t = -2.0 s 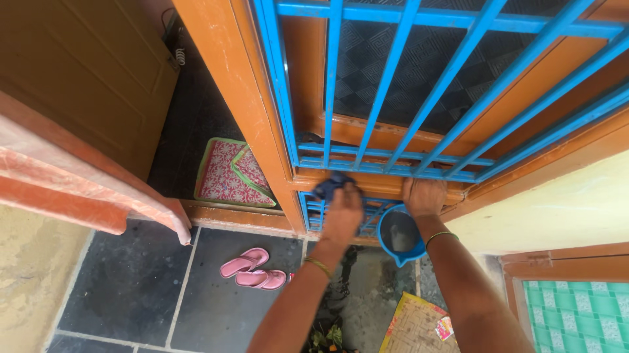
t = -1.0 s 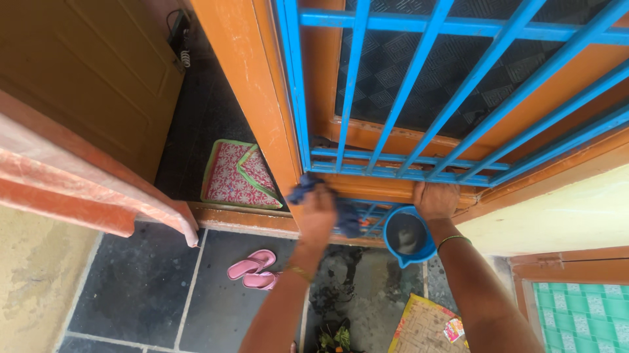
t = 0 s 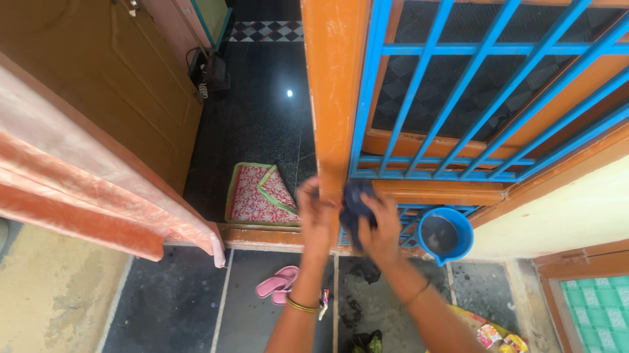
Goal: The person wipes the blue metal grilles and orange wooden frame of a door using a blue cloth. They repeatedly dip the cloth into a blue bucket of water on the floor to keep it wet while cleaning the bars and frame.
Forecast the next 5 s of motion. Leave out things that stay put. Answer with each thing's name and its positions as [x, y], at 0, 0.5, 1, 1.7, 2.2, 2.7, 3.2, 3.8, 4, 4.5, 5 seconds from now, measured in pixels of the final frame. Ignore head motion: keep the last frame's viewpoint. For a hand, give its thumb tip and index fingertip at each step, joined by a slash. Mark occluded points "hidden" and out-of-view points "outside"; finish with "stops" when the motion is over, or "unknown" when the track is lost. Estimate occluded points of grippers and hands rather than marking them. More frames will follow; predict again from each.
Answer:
dark blue cloth: [358, 204] [363, 177] [385, 199] [361, 200] [364, 194] [449, 209] [439, 207] [436, 199] [456, 188] [450, 192] [494, 203]
left hand: [332, 204]/[320, 184] [305, 168]/[304, 155] [380, 110]/[396, 79] [385, 115]/[396, 86] [380, 117]/[395, 85] [384, 115]/[400, 83] [404, 220]/[398, 207] [413, 202]/[420, 197] [467, 202]/[455, 193] [463, 213]/[473, 195] [494, 216]/[502, 190]
right hand: [363, 211]/[364, 193] [323, 179]/[312, 164] [361, 220]/[346, 203] [361, 203]/[365, 185] [360, 196]/[369, 183] [455, 198]/[470, 186] [438, 201]/[449, 189] [449, 205]/[452, 188] [593, 177]/[590, 175] [610, 117]/[616, 97] [598, 122]/[602, 103]

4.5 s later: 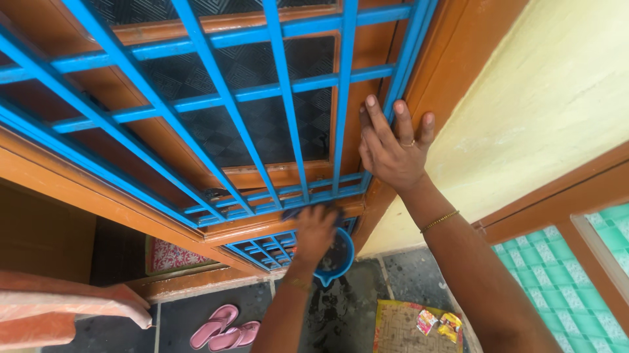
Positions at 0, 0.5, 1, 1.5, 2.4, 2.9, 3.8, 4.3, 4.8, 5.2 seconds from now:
dark blue cloth: [313, 212] [349, 216] [299, 218] [349, 218] [292, 228] [269, 266] [267, 232] [301, 229] [342, 218] [276, 243]
left hand: [330, 230]/[333, 210] [354, 227]/[351, 202] [295, 236]/[307, 219] [352, 221]/[346, 200] [306, 229]/[305, 208] [259, 260]/[257, 249] [260, 219]/[244, 206] [261, 211]/[244, 203] stops
right hand: [368, 127]/[366, 106] [367, 132]/[365, 112] [368, 136]/[368, 117] [368, 134]/[367, 119] [371, 137]/[371, 133] [283, 261]/[285, 248] [235, 252]/[237, 236] [283, 232]/[290, 219] [332, 229]/[327, 207] [258, 255]/[249, 233]

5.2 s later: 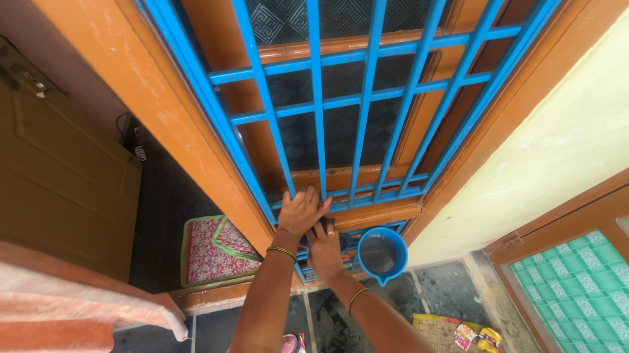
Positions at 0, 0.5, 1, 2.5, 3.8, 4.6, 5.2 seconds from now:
dark blue cloth: [336, 236] [367, 196] [386, 200] [406, 195] [381, 150] [397, 190] [393, 196]
left hand: [331, 199]/[315, 192] [329, 167]/[305, 157] [321, 163]/[326, 174] [316, 168]/[320, 183] [323, 171]/[325, 178] [324, 171]/[326, 176] [324, 174]/[328, 186]
right hand: [318, 248]/[310, 226] [355, 206]/[353, 181] [380, 214]/[386, 187] [407, 209]/[414, 184] [378, 152]/[397, 144] [395, 187]/[418, 172] [389, 201]/[407, 184]

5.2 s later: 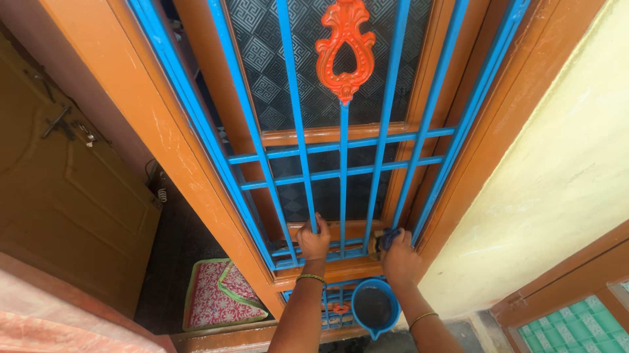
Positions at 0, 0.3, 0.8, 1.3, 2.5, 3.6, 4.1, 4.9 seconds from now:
dark blue cloth: [386, 240] [393, 221] [396, 222] [342, 221] [319, 210] [290, 232] [294, 250] [266, 187]
left hand: [318, 214]/[322, 226] [319, 215]/[323, 226] [320, 215]/[324, 224] [321, 219]/[318, 213] [251, 188]/[221, 171] [244, 191]/[221, 172] [245, 192]/[222, 174] [248, 196]/[227, 175]
right hand: [382, 244]/[400, 228] [392, 224]/[413, 207] [391, 231]/[410, 212] [344, 219]/[363, 205] [315, 217]/[336, 197] [281, 229]/[295, 217] [290, 259]/[302, 233] [246, 200]/[242, 171]

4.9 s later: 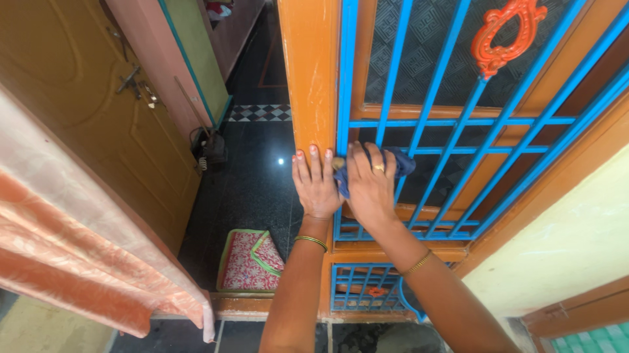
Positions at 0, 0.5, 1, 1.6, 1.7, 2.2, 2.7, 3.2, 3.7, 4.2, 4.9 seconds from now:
dark blue cloth: [371, 167] [372, 116] [370, 143] [423, 124] [411, 150] [547, 7] [504, 113] [508, 39] [493, 136] outside [554, 14]
left hand: [341, 174]/[329, 151] [335, 172]/[326, 151] [338, 174]/[330, 153] [336, 173]/[328, 153] [338, 173]/[329, 153] [436, 101]/[422, 80] [437, 97]/[420, 100] [430, 100]/[413, 98] [429, 93]/[413, 92] stops
right hand: [348, 178]/[350, 149] [356, 114]/[355, 94] [373, 172]/[367, 158] [419, 149]/[431, 121] [412, 165]/[426, 138] [520, 20]/outside [481, 121]/[472, 85] [478, 67]/[534, 21] [470, 142]/[510, 140] outside/[598, 5] outside

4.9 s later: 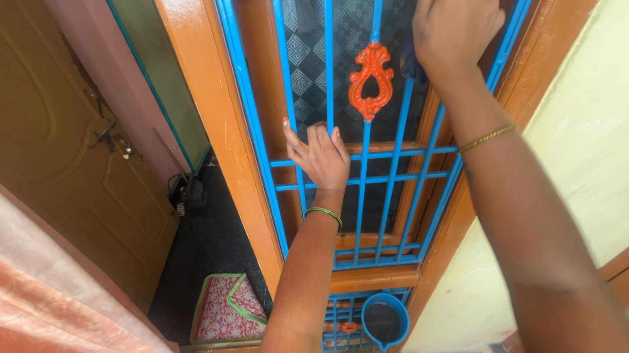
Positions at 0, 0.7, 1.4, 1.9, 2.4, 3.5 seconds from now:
dark blue cloth: [413, 57] outside [441, 150] [586, 9] [487, 126] [483, 140]
left hand: [335, 126]/[326, 127] [337, 118]/[326, 118] [335, 118]/[325, 119] [334, 118]/[324, 118] [334, 113]/[322, 121] [345, 129]/[336, 121]
right hand: outside [479, 3]/outside [433, 153]/[451, 151] [519, 4]/outside [462, 137]/[482, 108] [486, 148]/[480, 123]

